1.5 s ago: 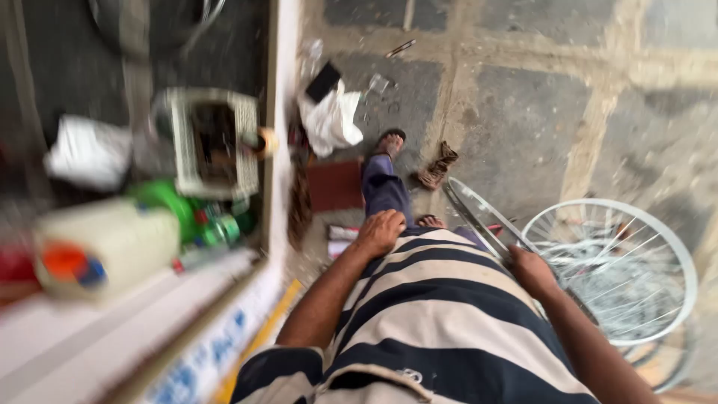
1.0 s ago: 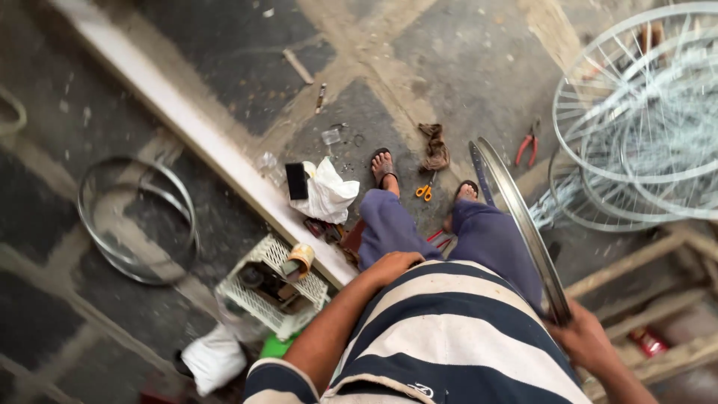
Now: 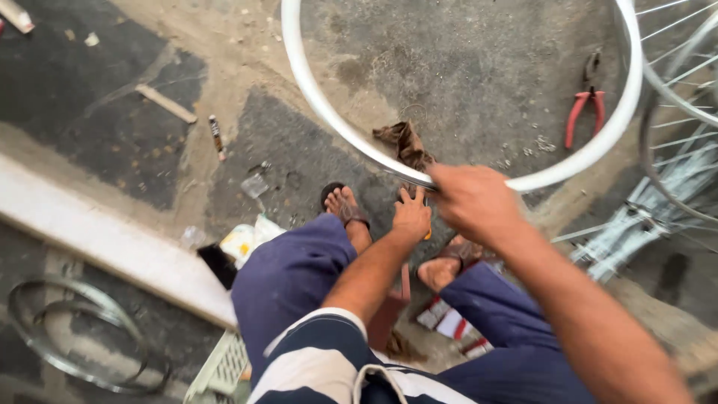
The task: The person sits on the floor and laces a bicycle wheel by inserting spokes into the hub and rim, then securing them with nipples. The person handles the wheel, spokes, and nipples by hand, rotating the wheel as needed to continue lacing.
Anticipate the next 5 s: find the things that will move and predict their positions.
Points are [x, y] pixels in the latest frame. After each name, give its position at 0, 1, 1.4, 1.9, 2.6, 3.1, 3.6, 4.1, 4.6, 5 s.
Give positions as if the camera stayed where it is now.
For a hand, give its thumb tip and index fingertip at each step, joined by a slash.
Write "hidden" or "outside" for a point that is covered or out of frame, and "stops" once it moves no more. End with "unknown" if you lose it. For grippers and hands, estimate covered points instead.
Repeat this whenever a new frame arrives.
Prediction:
silver bicycle rim: [462, 34] outside stops
wheel hub with spokes: hidden hidden hidden hidden outside outside outside [711, 190] outside outside
left hand: [428, 215]/[425, 209] [490, 173]/[494, 165] [508, 149]/[514, 140] [480, 155]/[486, 150] [464, 153]/[467, 137] [456, 147]/[463, 139] [441, 165]/[434, 155] [434, 166]/[432, 156] [444, 173]/[449, 161] [606, 154]/[611, 140]
right hand: [433, 192]/[441, 186] [593, 350]/[614, 351] [524, 321]/[535, 330] outside [596, 225]/[600, 230] [700, 142]/outside [667, 151]/outside [698, 164]/outside outside outside

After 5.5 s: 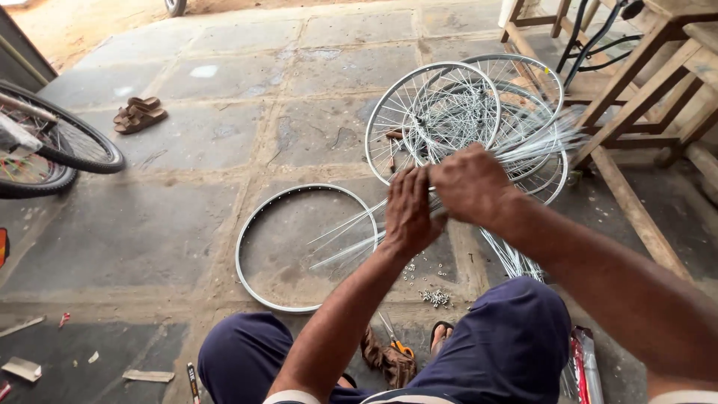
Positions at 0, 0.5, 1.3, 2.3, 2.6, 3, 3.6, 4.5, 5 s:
wheel hub with spokes: [443, 185] [382, 243] [358, 248] [327, 333] [326, 338] [332, 307] [330, 290] [333, 292] [336, 294]
left hand: [445, 206]/[427, 163] [389, 175]/[383, 175] [355, 159]/[347, 175] [295, 297]/[295, 301] [299, 301]/[297, 306] [322, 272]/[311, 280] [351, 330]/[327, 315] [345, 332]/[344, 328] [344, 330]/[343, 326]
right hand: [449, 188]/[462, 178] [391, 184]/[392, 147] [347, 276]/[344, 235] [372, 358]/[369, 346] [370, 368]/[371, 357] [362, 351]/[371, 352] [346, 355]/[350, 346] [352, 312]/[355, 313] [348, 311]/[347, 311]

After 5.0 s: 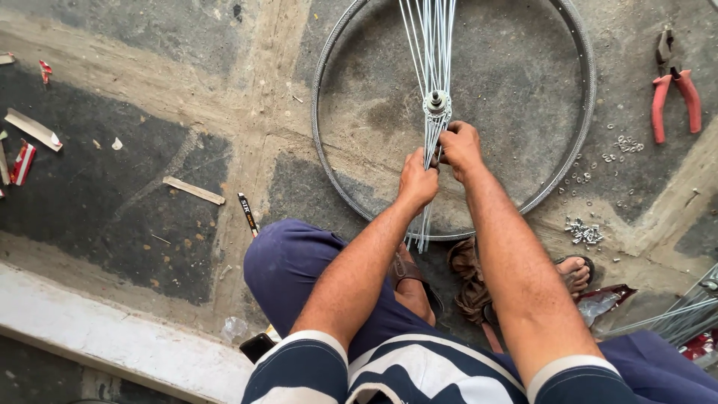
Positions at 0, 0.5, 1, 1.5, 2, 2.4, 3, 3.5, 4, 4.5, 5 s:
wheel hub with spokes: [436, 105] [443, 103] [438, 102] [445, 101] stops
left hand: [433, 170]/[432, 163] [436, 168]/[435, 160] [423, 163]/[422, 155] [428, 163]/[424, 152] [436, 167]/[429, 153] [462, 154]/[432, 152] [455, 160]/[432, 150] [454, 163]/[429, 150] [444, 152]/[424, 143] [436, 150]/[423, 129] [438, 149]/[422, 129]
right hand: [443, 133]/[440, 129] [443, 128]/[441, 124] [441, 132]/[447, 129] [441, 138]/[447, 133] [458, 129]/[456, 127] [463, 123]/[464, 118] [467, 134]/[473, 120] [442, 141]/[449, 120] [452, 137]/[451, 131] [449, 143]/[453, 133] [456, 142]/[454, 135]

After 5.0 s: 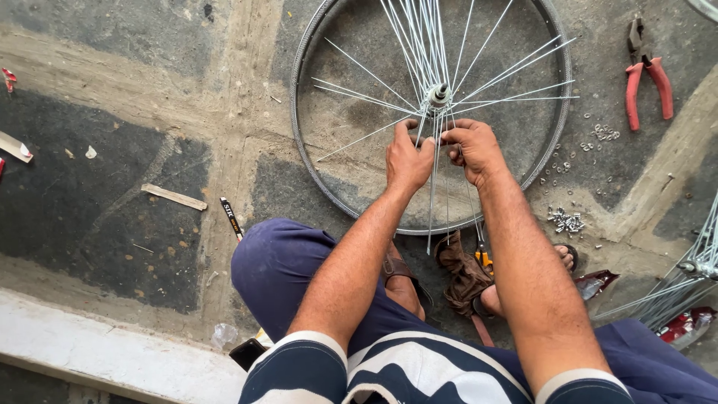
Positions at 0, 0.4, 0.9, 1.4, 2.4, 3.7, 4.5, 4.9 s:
wheel hub with spokes: [438, 98] [435, 97] [434, 98] [436, 99] [432, 98] [419, 88] [435, 98] [439, 96]
left hand: [428, 143]/[411, 124] [426, 145]/[411, 124] [432, 143]/[414, 126] [428, 143]/[413, 124] [425, 154]/[413, 124] [456, 177]/[443, 170] [457, 190]/[444, 164] [469, 187]/[460, 182]
right hand: [446, 135]/[443, 128] [442, 134]/[442, 130] [441, 137]/[444, 129] [439, 140]/[444, 129] [446, 155]/[472, 121] [454, 236]/[451, 216] [524, 206]/[530, 203] [558, 194]/[563, 189]

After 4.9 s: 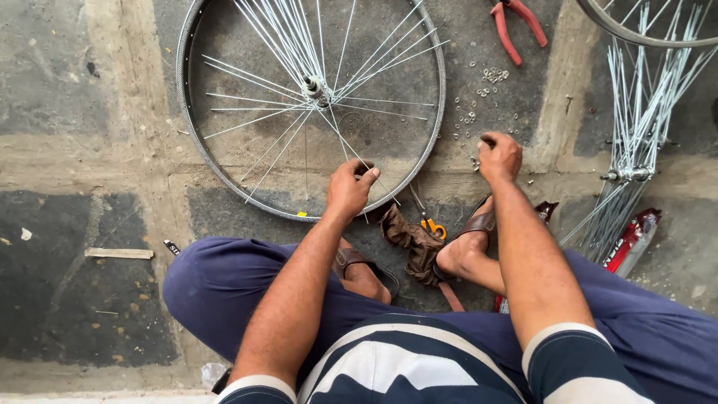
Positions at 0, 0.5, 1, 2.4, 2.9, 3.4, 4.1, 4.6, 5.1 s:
silver bicycle rim: [311, 89] [311, 89] [311, 89] [311, 89] [311, 89] [311, 89] [311, 89] [311, 89] [317, 73]
small metal spoke nipple: hidden hidden hidden hidden hidden hidden [462, 144] [444, 140] hidden
right hand: [480, 144]/[483, 138] [470, 139]/[476, 135] [457, 132]/[463, 129] [481, 147]/[481, 138] [474, 162]/[475, 163] [474, 160]/[473, 161] [469, 139]/[470, 142] [446, 138]/[444, 133] [437, 124]/[449, 126]

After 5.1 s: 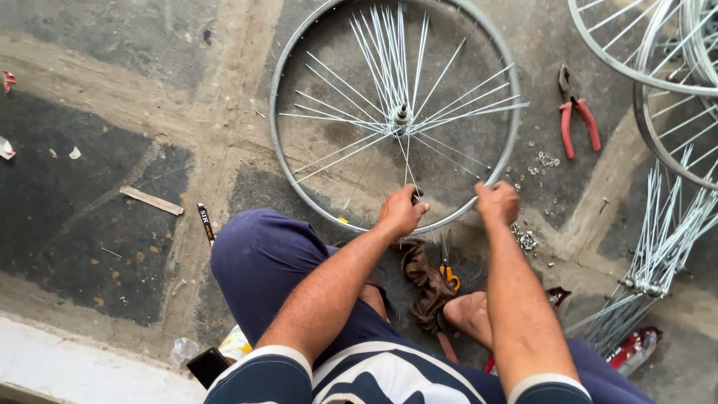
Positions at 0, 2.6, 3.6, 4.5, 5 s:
silver bicycle rim: [395, 110] [453, 176] [425, 135] [424, 131] [422, 126]
left hand: [427, 203]/[419, 193] [432, 203]/[418, 192] [427, 198]/[411, 187] [428, 200]/[419, 199] [434, 198]/[410, 176]
right hand: [480, 185]/[489, 191] [652, 205]/[655, 220] [563, 126]/[573, 139] [561, 122]/[568, 127] [563, 113]/[568, 113]

